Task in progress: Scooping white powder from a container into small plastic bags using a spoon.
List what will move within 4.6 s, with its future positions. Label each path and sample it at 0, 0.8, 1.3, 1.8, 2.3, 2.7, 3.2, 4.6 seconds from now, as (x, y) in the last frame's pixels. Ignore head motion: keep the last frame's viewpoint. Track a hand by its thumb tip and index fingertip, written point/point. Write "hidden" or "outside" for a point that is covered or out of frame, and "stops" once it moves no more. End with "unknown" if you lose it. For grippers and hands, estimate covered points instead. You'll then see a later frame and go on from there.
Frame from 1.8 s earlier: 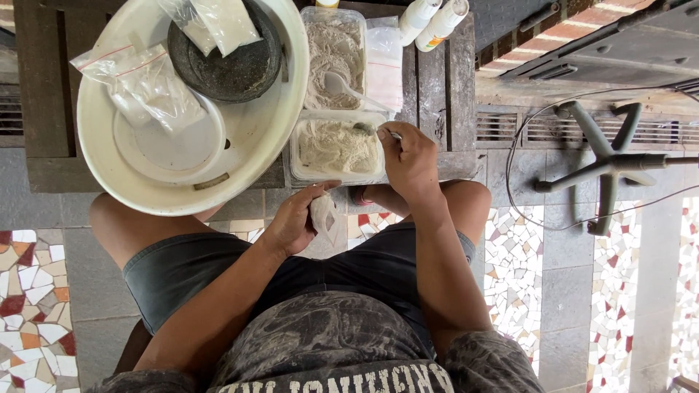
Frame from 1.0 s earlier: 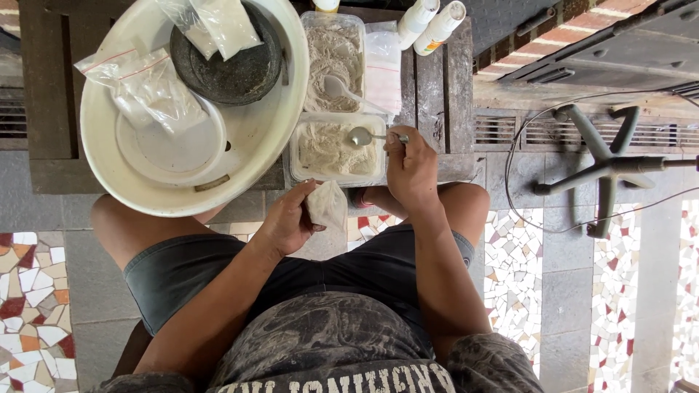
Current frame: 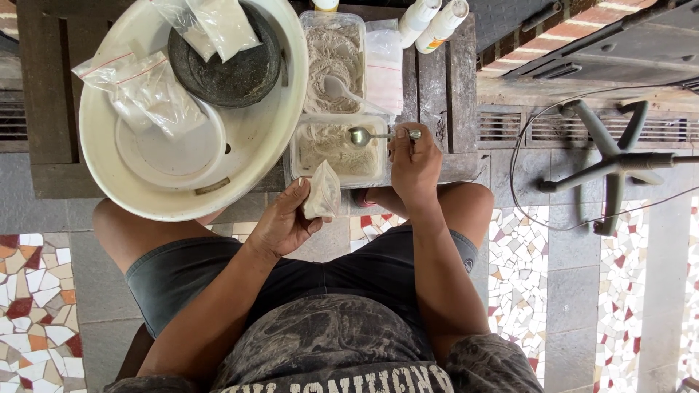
metal spoon: (381, 135) (406, 152) (393, 156) (370, 171) (394, 156) (378, 141) (381, 141) (404, 149)
small zip bag of powder: (322, 193) (324, 183) (325, 182) (323, 177) (319, 176) (310, 187) (314, 186) (318, 180)
left hand: (305, 183)/(323, 179) (301, 174)/(316, 173) (294, 168)/(318, 164) (286, 167)/(315, 157) (280, 164)/(311, 161) (277, 164)/(306, 172) (279, 161)/(301, 172) (285, 166)/(310, 169)
right hand: (406, 130)/(398, 129) (449, 137)/(434, 143) (429, 141)/(412, 148) (396, 168)/(384, 172) (444, 146)/(422, 148) (411, 139)/(398, 140) (406, 138)/(396, 136) (445, 130)/(429, 139)

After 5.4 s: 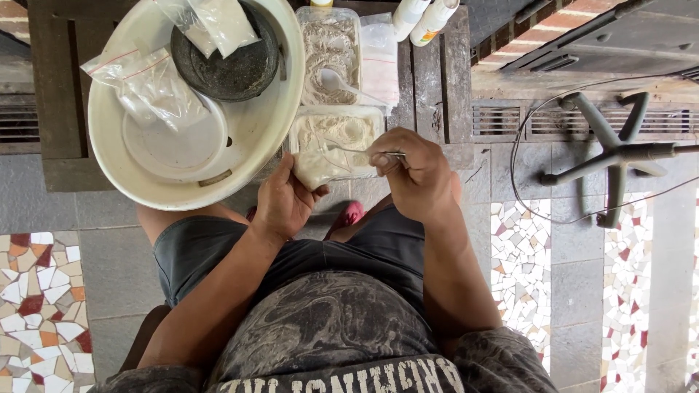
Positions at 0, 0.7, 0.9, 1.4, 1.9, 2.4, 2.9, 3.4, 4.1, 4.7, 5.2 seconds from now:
metal spoon: (358, 152) (379, 136) (381, 135) (377, 135) (403, 134) (394, 143) (395, 140) (375, 136) (386, 131) (391, 138) (394, 129)
small zip bag of powder: (318, 165) (302, 185) (307, 183) (314, 182) (315, 177) (319, 171) (316, 166) (308, 170) (315, 170) (317, 167) (311, 168)
left hand: (285, 155)/(311, 155) (292, 151)/(317, 170) (294, 147)/(316, 168) (296, 151)/(312, 170) (295, 149)/(313, 168) (293, 150)/(309, 164) (286, 154)/(309, 155) (283, 154)/(300, 163) (284, 156)/(298, 162) stops
right hand: (377, 151)/(368, 157) (404, 124)/(393, 130) (407, 125)/(399, 127) (397, 127)/(390, 129) (445, 115)/(432, 122) (434, 125)/(418, 132) (441, 136)/(420, 136) (401, 130)/(392, 131) (413, 125)/(401, 126) (430, 124)/(414, 130) (438, 122)/(421, 126)

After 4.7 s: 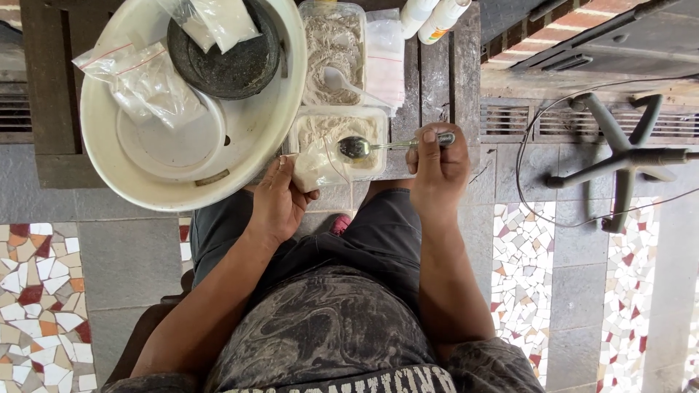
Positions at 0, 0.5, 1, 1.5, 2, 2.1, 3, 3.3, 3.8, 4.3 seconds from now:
metal spoon: (393, 144) (397, 135) (377, 139) (401, 136) (389, 149) (368, 160) (381, 144) (395, 138) (382, 148) (372, 141)
right hand: (435, 132)/(418, 137) (444, 130)/(426, 133) (403, 133)/(395, 133) (441, 125)/(424, 129) (429, 141)/(412, 143) (382, 157)/(372, 159) (400, 134)/(393, 137) (427, 128)/(414, 132) (414, 142)/(400, 145) (397, 134)/(387, 137)

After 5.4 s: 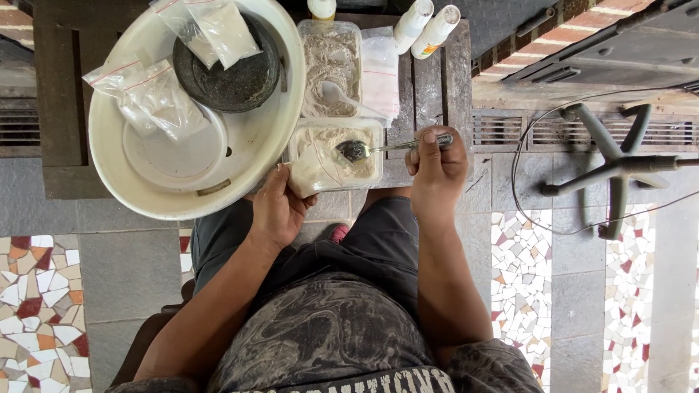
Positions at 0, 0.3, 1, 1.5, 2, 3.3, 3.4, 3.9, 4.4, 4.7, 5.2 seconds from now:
metal spoon: (393, 146) (373, 153) (359, 147) (363, 141) (392, 140) (353, 165) (352, 163) (382, 142) (377, 144) (376, 145) (385, 144)
right hand: (434, 133)/(418, 138) (403, 149)/(390, 154) (387, 142)/(377, 140) (382, 140)/(376, 138) (425, 134)/(412, 133) (361, 162)/(357, 161) (371, 162)/(363, 166) (414, 137)/(402, 139) (405, 140)/(394, 140) (400, 138)/(390, 139) (416, 134)/(403, 137)

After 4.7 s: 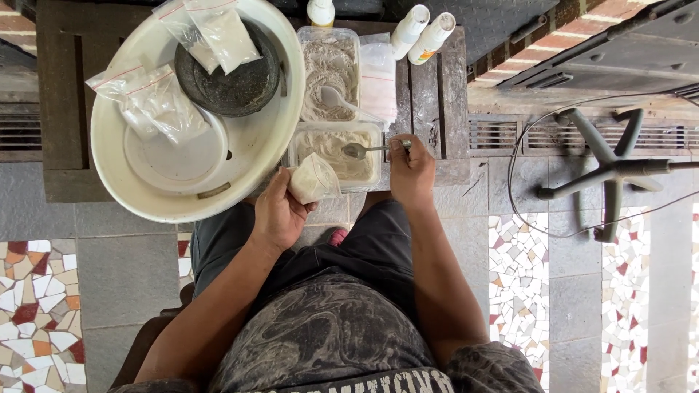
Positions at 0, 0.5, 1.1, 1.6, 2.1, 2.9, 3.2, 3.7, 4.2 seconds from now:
metal spoon: (375, 148) (384, 148) (385, 150) (387, 151) (388, 151) (392, 152) (394, 145) (377, 147) (395, 150)
right hand: (398, 142)/(389, 143) (414, 138)/(402, 140) (420, 137)/(406, 139) (421, 136)/(408, 140) (423, 137)/(410, 141) (432, 134)/(417, 138) (429, 131)/(416, 136) (404, 137)/(393, 139) (439, 133)/(425, 137)

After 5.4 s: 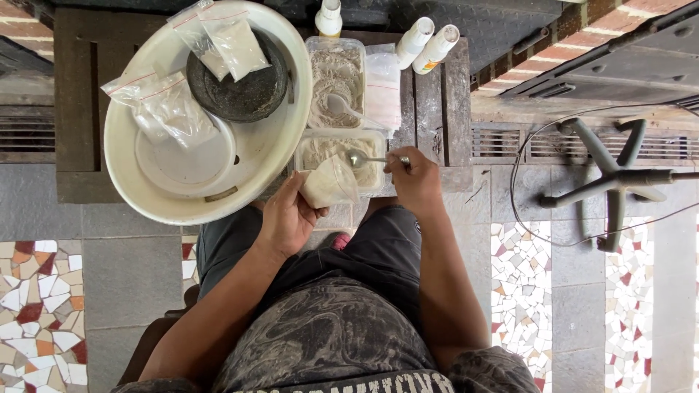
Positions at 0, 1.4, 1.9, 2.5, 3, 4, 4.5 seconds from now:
metal spoon: (376, 159) (357, 163) stops
left hand: (297, 173)/(315, 175) (282, 171)/(304, 170) (284, 173)/(306, 172) (286, 172)/(306, 172) (287, 176)/(302, 177) (297, 174)/(324, 173) (300, 173)/(341, 174)
right hand: (396, 159)/(389, 158) (355, 189)/(356, 190) (355, 188)/(354, 185) (347, 186)/(346, 188) (344, 191)/(343, 191) (362, 172)/(362, 181) (345, 183)/(345, 189)

